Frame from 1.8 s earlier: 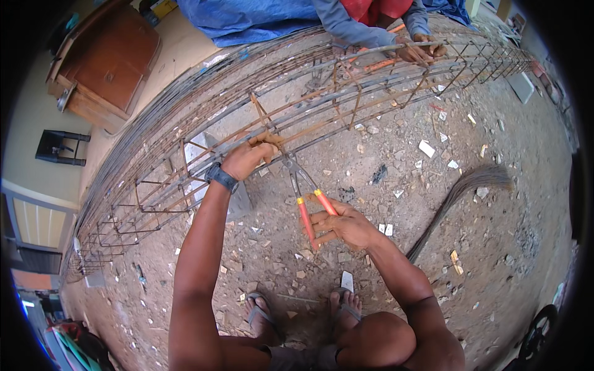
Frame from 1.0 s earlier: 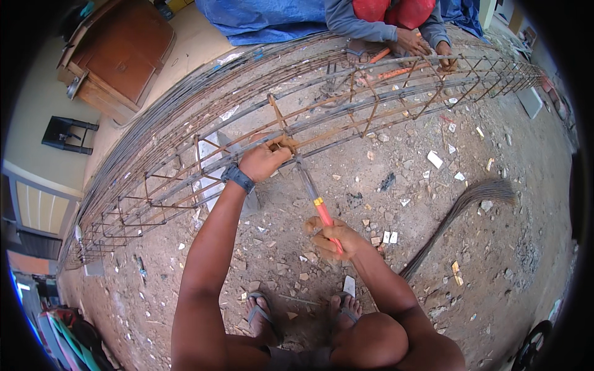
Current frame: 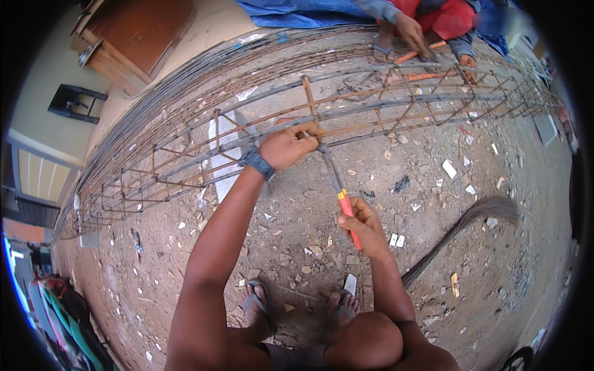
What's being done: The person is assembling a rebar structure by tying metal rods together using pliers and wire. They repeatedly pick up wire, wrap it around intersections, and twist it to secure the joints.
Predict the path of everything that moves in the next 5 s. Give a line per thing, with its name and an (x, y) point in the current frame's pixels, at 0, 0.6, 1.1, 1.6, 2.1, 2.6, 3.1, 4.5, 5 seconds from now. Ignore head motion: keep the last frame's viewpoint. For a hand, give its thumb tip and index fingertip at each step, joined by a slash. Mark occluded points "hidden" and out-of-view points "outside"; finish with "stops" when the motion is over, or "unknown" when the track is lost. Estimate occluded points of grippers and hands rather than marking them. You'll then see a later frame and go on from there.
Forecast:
orange-handled pliers: (343, 195) (332, 198) (342, 196) (337, 192) (351, 191) (341, 196) (343, 192) hidden (344, 215)
left hand: (317, 141)/(320, 137) (312, 162)/(295, 151) (337, 144)/(336, 163) (347, 145)/(350, 159) (344, 145)/(345, 158) (327, 146)/(337, 153) (343, 157)/(333, 163) (242, 172)/(237, 166) (261, 160)/(264, 157)
right hand: (342, 214)/(340, 207) (346, 197)/(326, 220) (340, 218)/(355, 202) (349, 203)/(335, 222) (345, 208)/(349, 198) (345, 199)/(329, 198) (360, 183)/(338, 189) (288, 191)/(285, 188) (273, 186)/(271, 186)

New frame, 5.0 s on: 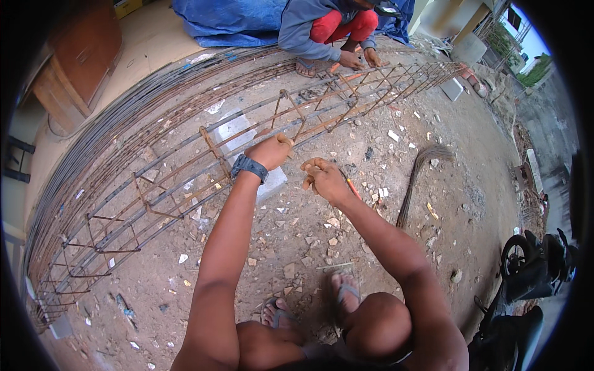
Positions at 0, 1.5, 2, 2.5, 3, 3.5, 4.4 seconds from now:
thin strand of tie wire: (304, 165) (291, 156) (294, 155) (288, 150) (291, 148) (287, 146) (297, 150)
right hand: (307, 165)/(302, 167) (291, 147)/(283, 153) (293, 152)/(292, 155) (288, 145)/(287, 143) (298, 147)/(293, 147) (294, 143)/(294, 138) (297, 147)/(295, 147)

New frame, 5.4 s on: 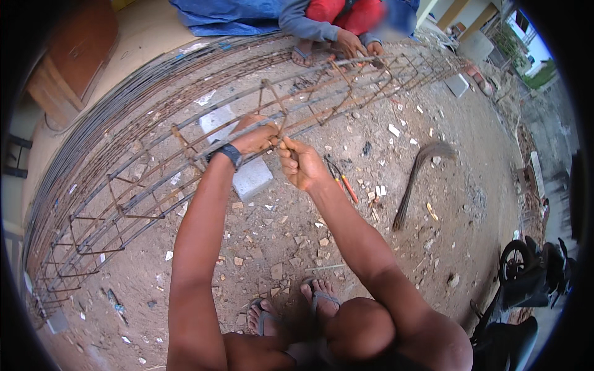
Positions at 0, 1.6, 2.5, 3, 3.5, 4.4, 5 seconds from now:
orange-handled pliers: (342, 179) (312, 182) (306, 181) (306, 181) (298, 186) (310, 182) (300, 205)
thin strand of tie wire: (282, 146) (283, 150) (330, 226) hidden hidden (344, 251) (326, 246)
left hand: (276, 130)/(276, 136) (275, 132)/(276, 137) (275, 131)/(276, 136) (269, 129)/(266, 128) (288, 160)/(290, 164) (310, 151)/(310, 160) (289, 152)/(296, 174)
right hand: (288, 135)/(282, 146) (321, 204)/(319, 182) (307, 188)/(307, 200) (306, 201)/(314, 181) (314, 185)/(295, 207) (309, 199)/(307, 199) (304, 201)/(294, 202)

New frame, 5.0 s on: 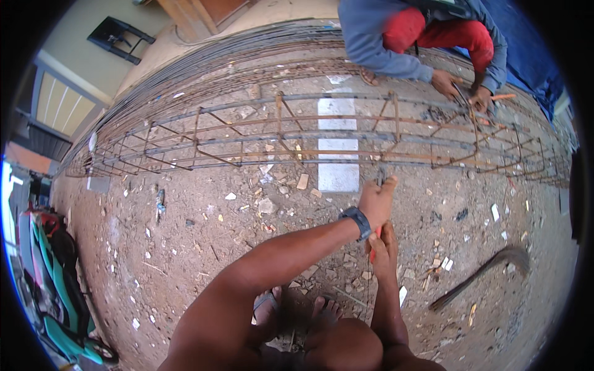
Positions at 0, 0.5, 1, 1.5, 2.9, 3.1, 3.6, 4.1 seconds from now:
orange-handled pliers: (376, 232) (390, 205) (385, 228) (384, 224) (407, 286) (394, 295) stops
thin strand of tie wire: (368, 283) hidden hidden hidden hidden (247, 209) (286, 181) (252, 185)
left hand: (399, 177)/(393, 201) (400, 172)/(392, 188) (412, 174)/(406, 184) (404, 173)/(396, 176) (280, 207)/(281, 211) (257, 194)/(259, 197) (263, 183)/(268, 183) (225, 151)/(223, 145)
right hand: (382, 231)/(373, 225) (395, 219)/(384, 216) (400, 221)/(375, 220) (391, 232)/(379, 223) (395, 278)/(410, 279) (338, 253)/(359, 248) (310, 208)/(330, 201) (268, 200)/(272, 193)

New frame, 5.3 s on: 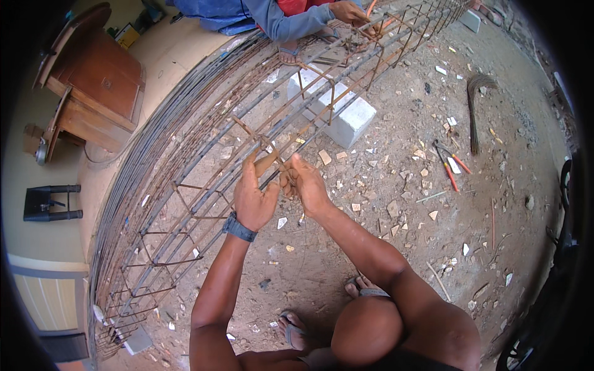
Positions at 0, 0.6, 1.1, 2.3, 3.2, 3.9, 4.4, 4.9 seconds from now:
thin strand of tie wire: (295, 190) (322, 225) (295, 192) (285, 153) (315, 236) (324, 226) (305, 246) (304, 189)
left hand: (272, 180)/(258, 150) (285, 160)/(273, 157) (284, 160)/(275, 154) (281, 152)/(284, 148) (281, 146)/(279, 153) (274, 151)/(274, 155) (275, 150)/(277, 154) (284, 191)/(274, 177)
right hand: (290, 159)/(283, 169) (292, 167)/(291, 171) (283, 150)/(282, 153) (288, 140)/(286, 132) (289, 173)/(292, 163) (293, 170)/(291, 162) (286, 157)/(281, 165) (428, 164)/(446, 150)

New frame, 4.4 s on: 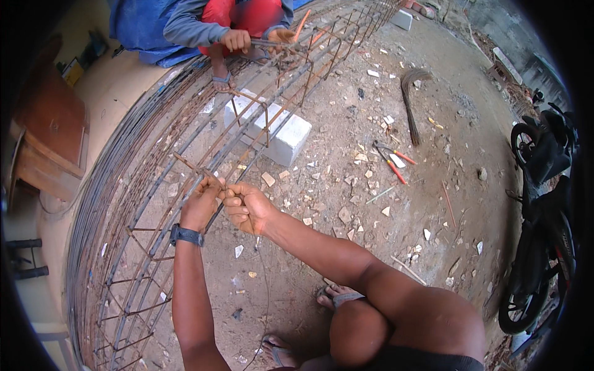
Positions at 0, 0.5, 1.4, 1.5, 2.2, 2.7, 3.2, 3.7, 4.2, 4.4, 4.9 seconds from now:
orange-handled pliers: (393, 159) (385, 155) (389, 158) (382, 169) (259, 214) (262, 213) (267, 209) (257, 237) (255, 224) (251, 231) (270, 217)
thin strand of tie wire: (265, 269) (252, 214) (255, 205) (254, 207) (305, 254) (301, 258) hidden hidden hidden hidden hidden
left hand: (217, 181)/(219, 184) (233, 219)/(220, 208) (265, 199)/(252, 189) (266, 204)/(251, 192) (262, 197)/(262, 185) (261, 193)/(264, 184) (244, 172)/(254, 184) (259, 177)/(270, 192) (268, 178)/(273, 186) (266, 176)/(271, 184) (271, 168)/(272, 176)
right hand: (229, 185)/(226, 194) (370, 164)/(385, 147) (396, 170)/(397, 163) (386, 180)/(385, 177) (289, 215)/(280, 215) (281, 232)/(281, 215) (298, 211)/(297, 193) (294, 228)/(296, 234) (291, 228)/(300, 229) (292, 229)/(294, 239) (303, 209)/(307, 204)

